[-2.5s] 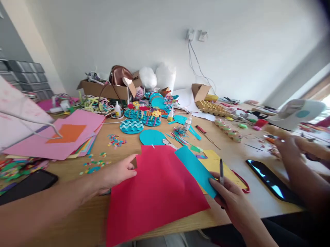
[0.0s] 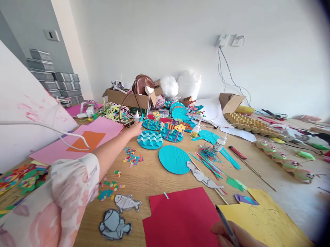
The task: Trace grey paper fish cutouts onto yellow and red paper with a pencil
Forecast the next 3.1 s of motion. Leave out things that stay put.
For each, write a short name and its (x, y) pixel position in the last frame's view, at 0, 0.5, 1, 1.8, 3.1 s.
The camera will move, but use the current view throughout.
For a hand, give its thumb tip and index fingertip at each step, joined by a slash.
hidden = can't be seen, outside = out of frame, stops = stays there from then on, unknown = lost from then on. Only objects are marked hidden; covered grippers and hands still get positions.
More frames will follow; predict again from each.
left hand: (147, 126)/(145, 123) (156, 156)/(162, 155) (159, 200)/(164, 198) (162, 187)/(165, 191) (190, 225)/(195, 233)

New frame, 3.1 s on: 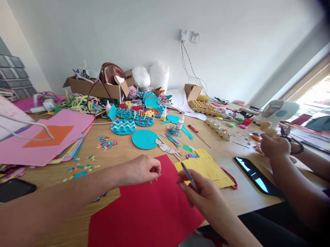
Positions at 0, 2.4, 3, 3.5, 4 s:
red paper sheet: (150, 206) (152, 208) (172, 165) (155, 145) (188, 196)
grey pen with black tip: (189, 177) (191, 217) (223, 180) (271, 131) (214, 136)
right hand: (180, 183)/(177, 182) outside/(180, 212) (214, 178)/(209, 176) (226, 142)/(232, 141) (199, 145)/(203, 146)

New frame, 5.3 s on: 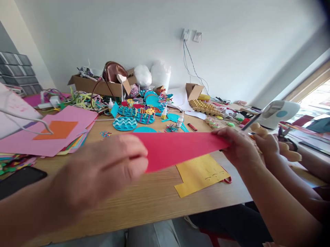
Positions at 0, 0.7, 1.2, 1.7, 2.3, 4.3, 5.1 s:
red paper sheet: (173, 148) (160, 163) (157, 157) (155, 156) (155, 155) (157, 162) (148, 158)
grey pen with black tip: (249, 124) (188, 136) (172, 131) (165, 130) (166, 129) (153, 122) (157, 140)
left hand: (134, 163)/(145, 165) (155, 211)/(155, 214) (162, 209)/(158, 212) (170, 206)/(168, 208) (167, 202)/(166, 202) unknown
right hand: (222, 127)/(222, 134) (184, 146)/(182, 144) (176, 138)/(170, 137) (171, 135)/(164, 131) (169, 135)/(164, 130) (156, 125)/(158, 127) (160, 144)/(162, 148)

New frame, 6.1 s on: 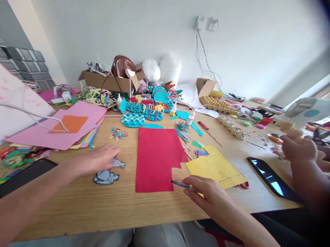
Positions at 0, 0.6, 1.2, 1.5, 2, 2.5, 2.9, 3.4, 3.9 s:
grey pen with black tip: (183, 185) (181, 173) (163, 167) (160, 168) (157, 169) (179, 168) (178, 175) (185, 190) (182, 192)
pale striped paper fish: (117, 163) (157, 175) (150, 179) (148, 182) stops
left hand: (110, 164)/(113, 162) (151, 176)/(158, 173) (136, 169)/(141, 176) (134, 175)/(140, 185) (136, 178)/(144, 188) (137, 178)/(144, 186) (134, 169)/(142, 176) (99, 176)/(107, 173) (98, 177)/(107, 175)
right hand: (186, 188)/(180, 191) (173, 182)/(170, 180) (161, 176)/(161, 181) (159, 177)/(159, 182) (159, 176)/(160, 182) (175, 175)/(174, 179) (175, 180)/(174, 185) (178, 191)/(177, 199) (175, 193)/(180, 206)

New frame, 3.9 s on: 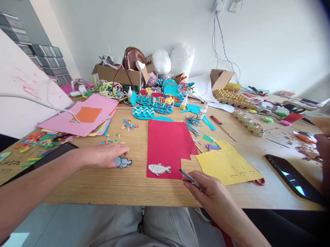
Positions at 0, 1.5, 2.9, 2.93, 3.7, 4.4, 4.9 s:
grey pen with black tip: (192, 180) (187, 156) (189, 168) (189, 168) (172, 145) (164, 147) (163, 147)
long grey paper fish: (122, 164) (170, 161) (177, 166) (177, 166) (163, 155) (159, 157) (159, 157)
small grey paper fish: (119, 161) (155, 144) (144, 157) (144, 157) (138, 168) (140, 170) (140, 170)
left hand: (113, 161)/(120, 161) (156, 151)/(158, 149) (143, 157)/(151, 154) (142, 157)/(152, 154) (134, 159)/(147, 162) (148, 161)/(160, 163) (150, 162)/(161, 165)
right hand: (185, 180)/(189, 192) (179, 166)/(177, 165) (180, 176)/(177, 172) (180, 176)/(177, 172) (175, 157)/(167, 153) (169, 156)/(162, 155) (168, 155)/(164, 157)

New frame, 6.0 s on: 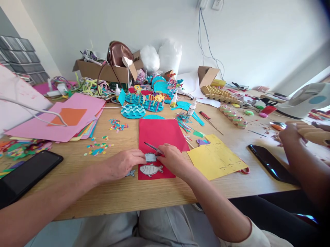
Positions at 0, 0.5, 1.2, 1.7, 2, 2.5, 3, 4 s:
grey pen with black tip: (154, 148) (154, 148) (192, 151) (192, 173) (196, 173) (174, 167) (197, 157) (170, 166)
left hand: (137, 161)/(149, 167) (143, 165)/(149, 175) (144, 162)/(146, 172) (147, 164)/(147, 172) stops
right hand: (158, 156)/(157, 157) (158, 156)/(156, 156) (191, 157)/(186, 149) (189, 165)/(182, 158) (178, 169)/(177, 172) (157, 171)/(154, 173) (173, 159)/(173, 160) (155, 173)/(151, 173)

